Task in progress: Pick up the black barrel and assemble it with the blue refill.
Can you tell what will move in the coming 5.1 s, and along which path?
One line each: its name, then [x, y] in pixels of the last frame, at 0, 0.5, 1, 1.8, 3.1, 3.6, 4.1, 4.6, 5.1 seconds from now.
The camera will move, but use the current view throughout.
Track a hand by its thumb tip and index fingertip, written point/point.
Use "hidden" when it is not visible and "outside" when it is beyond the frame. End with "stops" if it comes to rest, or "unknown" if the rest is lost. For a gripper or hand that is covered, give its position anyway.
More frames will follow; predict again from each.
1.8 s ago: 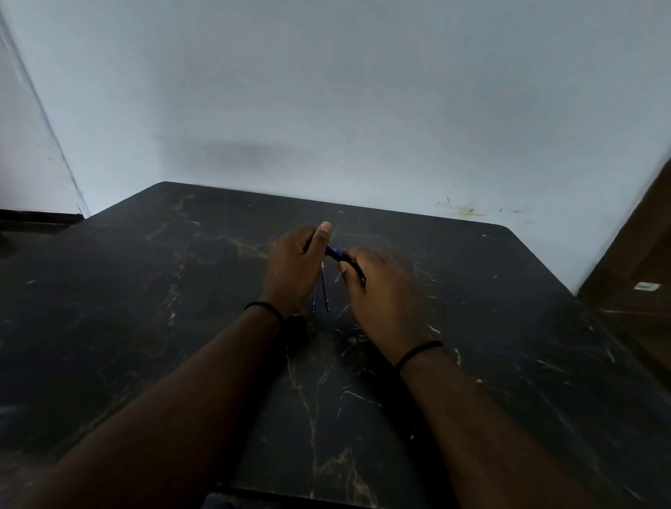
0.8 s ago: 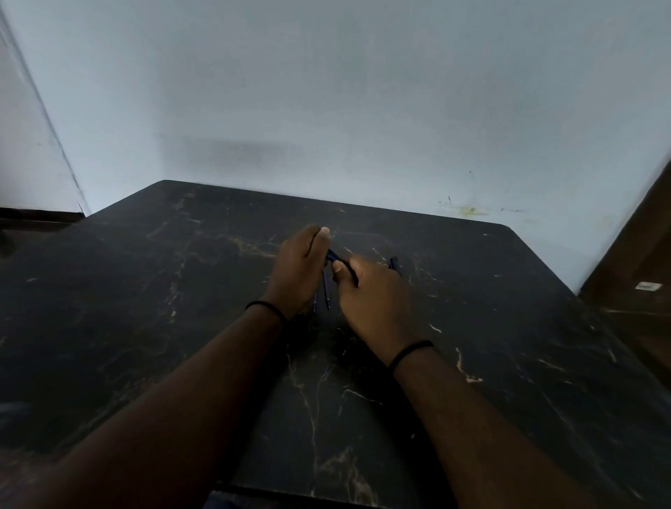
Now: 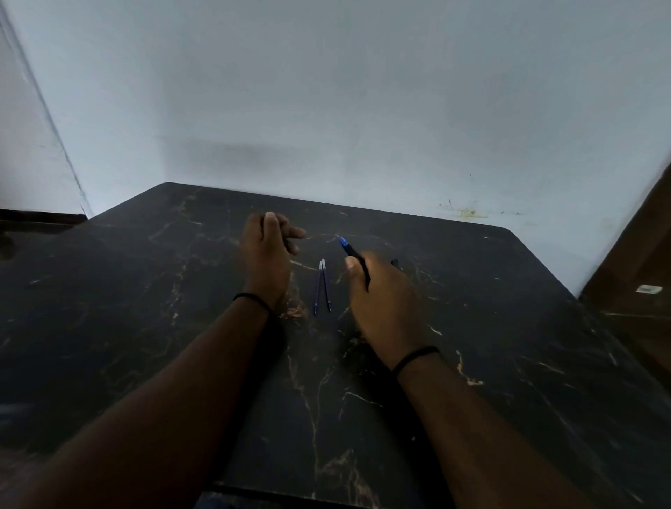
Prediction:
black pen barrel: [363, 268] [355, 268] [350, 272] [344, 285] [363, 274] [366, 271] [364, 270] [367, 267] [360, 278]
black pen cap: [323, 258] [315, 265] [308, 272] [308, 269] hidden hidden hidden hidden hidden
black pen grip with blue tip: [346, 246] [343, 248] [336, 251] [332, 253] [343, 248] [341, 248] [342, 249] [342, 247] [321, 235]
left hand: [269, 218]/[285, 224] [337, 231]/[357, 229] [333, 231]/[353, 238] [329, 234]/[353, 237] [342, 231]/[351, 238] [343, 231]/[350, 240] [342, 233]/[350, 243] [343, 231]/[351, 243] [315, 217]/[327, 232]
right hand: [351, 258]/[354, 274] [352, 257]/[341, 277] [345, 262]/[330, 275] [339, 262]/[328, 280] [339, 267]/[353, 265] [342, 260]/[342, 264] [354, 255]/[343, 268] [351, 253]/[348, 266] [338, 269]/[338, 278]

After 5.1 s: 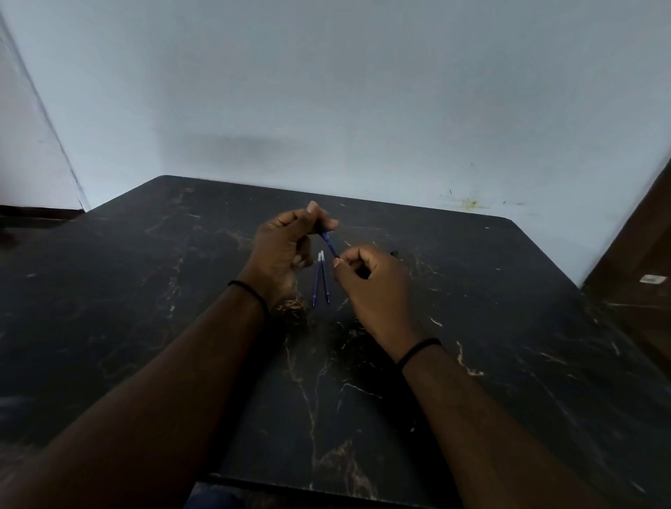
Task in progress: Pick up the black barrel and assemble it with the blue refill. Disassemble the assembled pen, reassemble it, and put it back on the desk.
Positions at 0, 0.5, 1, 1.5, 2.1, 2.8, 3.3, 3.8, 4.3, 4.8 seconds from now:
black pen barrel: [359, 269] [372, 277] [377, 275] [368, 259] [300, 208] [302, 209] [305, 212] [306, 212] [313, 217] [318, 221]
black pen grip with blue tip: [319, 226] [338, 253] [342, 257] [333, 254] hidden hidden hidden hidden hidden [296, 231]
blue refill: [329, 245] [373, 217] [385, 214] [402, 208] [287, 281] [299, 283] stops
blue refill: [325, 279] [325, 279] [325, 279] [325, 279] [325, 279] [325, 279] [325, 279] [332, 265] [344, 259] [361, 223]
left hand: [312, 207]/[325, 222] [348, 229]/[359, 240] [375, 259]/[380, 266] [360, 267]/[359, 267] [297, 207]/[303, 213] [300, 208]/[303, 213] [302, 211]/[306, 216] [304, 211]/[307, 217] [311, 218]/[312, 223] [318, 227]/[320, 229]
right hand: [337, 260]/[337, 269] [373, 233]/[373, 233] [382, 228]/[385, 228] [404, 212]/[405, 215] [312, 277]/[303, 267] [347, 264]/[346, 266] [341, 267]/[345, 274] [340, 267]/[346, 275] [348, 274]/[356, 283] [364, 240]/[360, 226]

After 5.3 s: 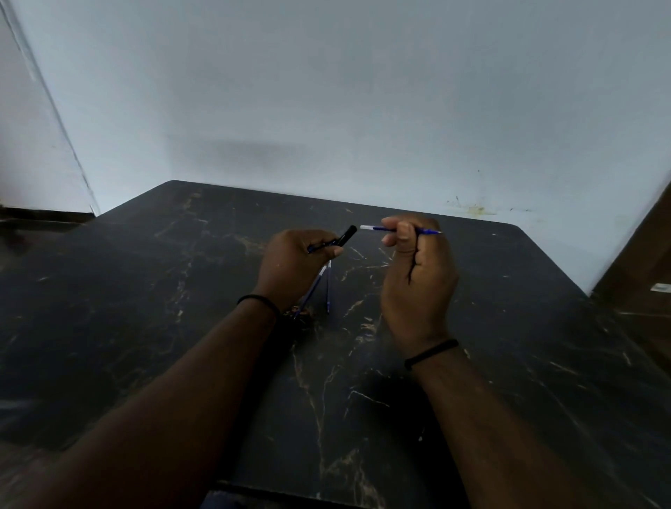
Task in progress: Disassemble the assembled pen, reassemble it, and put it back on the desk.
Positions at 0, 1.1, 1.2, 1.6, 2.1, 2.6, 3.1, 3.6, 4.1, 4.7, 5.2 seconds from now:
black pen barrel: [342, 240] [376, 248] [377, 250] [361, 272] [360, 273] [362, 271] [358, 271] [362, 271] stops
black pen grip with blue tip: [318, 247] [336, 249] [325, 237] [308, 233] [306, 233] [315, 235] [324, 243] [336, 249] [338, 251] [339, 247] [340, 246]
blue refill: [401, 230] [393, 217] [395, 212] [325, 250] [325, 251] [332, 251] [335, 253] hidden hidden hidden hidden
left hand: [337, 245]/[338, 243] [354, 251]/[356, 249] [339, 233]/[344, 237] [301, 218]/[311, 230] [297, 217]/[308, 229] [313, 220]/[316, 235] [322, 222]/[321, 243] [336, 227]/[331, 248] [337, 227]/[329, 251] [337, 229]/[336, 245] [338, 228]/[339, 243]
right hand: [413, 221]/[390, 221] [382, 235]/[384, 234] [381, 234]/[384, 233] [343, 261]/[347, 261] [345, 264]/[348, 273] [347, 264]/[349, 263] [348, 268]/[351, 262] [347, 264]/[355, 264] [345, 266]/[353, 265] [346, 268]/[360, 262] [351, 268]/[363, 266]

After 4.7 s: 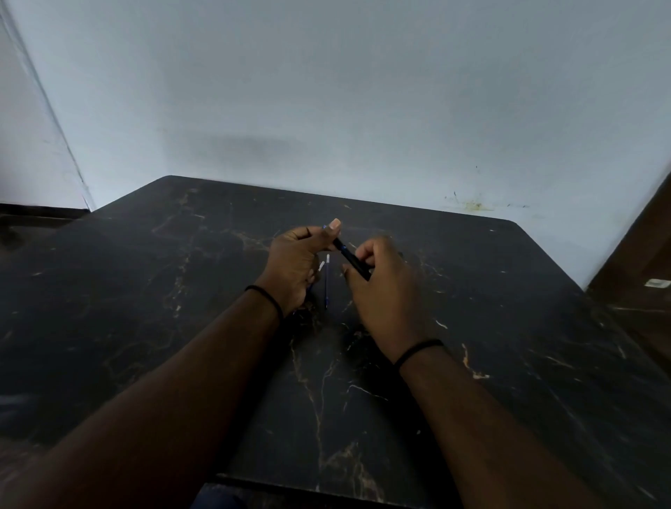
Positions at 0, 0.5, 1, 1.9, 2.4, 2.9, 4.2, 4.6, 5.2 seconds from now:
black pen barrel: [361, 268] [364, 267] [366, 267] [361, 269] [363, 267] [362, 267] [357, 268] [336, 282] [341, 279]
black pen cap: hidden hidden hidden hidden hidden hidden [298, 251] [281, 244] [304, 243]
black pen grip with blue tip: [338, 242] [338, 241] [338, 240] [339, 243] [338, 243] [337, 244] [337, 233] [306, 258] [320, 261]
left hand: [335, 224]/[334, 240] [336, 224]/[337, 238] [334, 224]/[337, 238] [335, 226]/[338, 238] [334, 226]/[337, 237] [335, 228]/[337, 239] [291, 206]/[316, 217] [251, 208]/[290, 210] [286, 201]/[324, 217]
right hand: [344, 264]/[359, 257] [349, 263]/[361, 261] [350, 260]/[359, 266] [347, 265]/[360, 265] [349, 260]/[356, 272] [347, 261]/[352, 272] [342, 257]/[341, 264] [322, 274]/[323, 283] [324, 271]/[331, 280]

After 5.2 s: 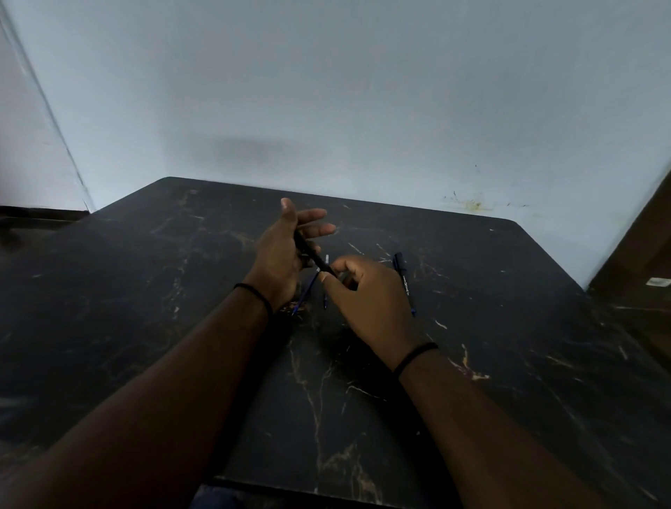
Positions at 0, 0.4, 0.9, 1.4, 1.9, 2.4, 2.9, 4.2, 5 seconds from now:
black pen barrel: [340, 279] [350, 269] [348, 268] [347, 273] [343, 270] [372, 269] [376, 271] [377, 274] [402, 269]
black pen cap: [303, 244] [315, 232] [313, 233] [317, 239] [326, 237] [371, 256] [376, 259] [377, 261] [400, 259]
left hand: [285, 201]/[323, 217] [306, 213]/[310, 226] [303, 216]/[309, 227] [308, 221]/[310, 233] [315, 219]/[320, 239] [322, 248]/[293, 273] [320, 247]/[294, 272] stops
right hand: [323, 271]/[330, 280] [336, 258]/[334, 260] [336, 262]/[340, 268] [339, 266]/[341, 274] [335, 263]/[344, 278] [376, 269]/[381, 282] [379, 266]/[389, 278] [379, 274]/[387, 288] [404, 269]/[429, 264]

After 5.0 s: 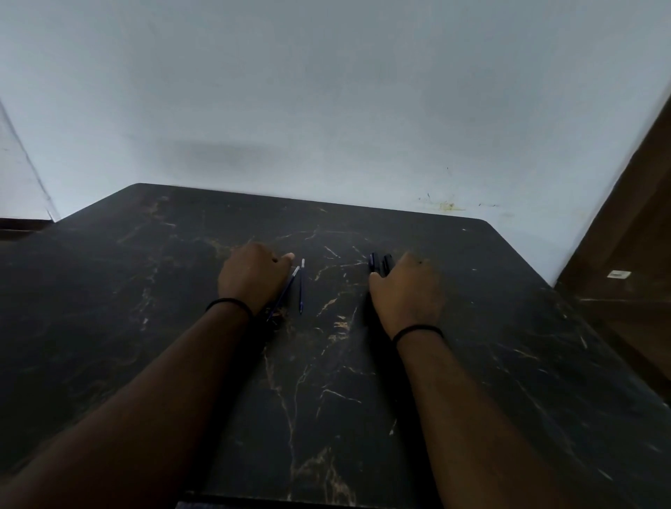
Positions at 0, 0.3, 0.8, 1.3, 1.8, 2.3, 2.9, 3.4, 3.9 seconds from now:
black pen barrel: [375, 271] [382, 272] [381, 273] [382, 270] [378, 271] [377, 270] [382, 285] stops
blue refill: [285, 291] [285, 291] [285, 291] [285, 291] [285, 291] [285, 291] [290, 282] [294, 274] [295, 271]
left hand: [290, 251]/[267, 280] [290, 252]/[267, 279] [290, 251]/[268, 280] [290, 252]/[266, 278] [290, 252]/[267, 279] [289, 251]/[268, 278] [298, 273]/[267, 288] [297, 270]/[276, 287] [301, 267]/[279, 282]
right hand: [378, 271]/[402, 265] [381, 274]/[399, 274] [386, 277]/[399, 275] [391, 269]/[403, 273] [382, 270]/[402, 273] [381, 272]/[405, 269] [318, 268]/[325, 279] [312, 279]/[310, 288] [312, 280]/[304, 280]

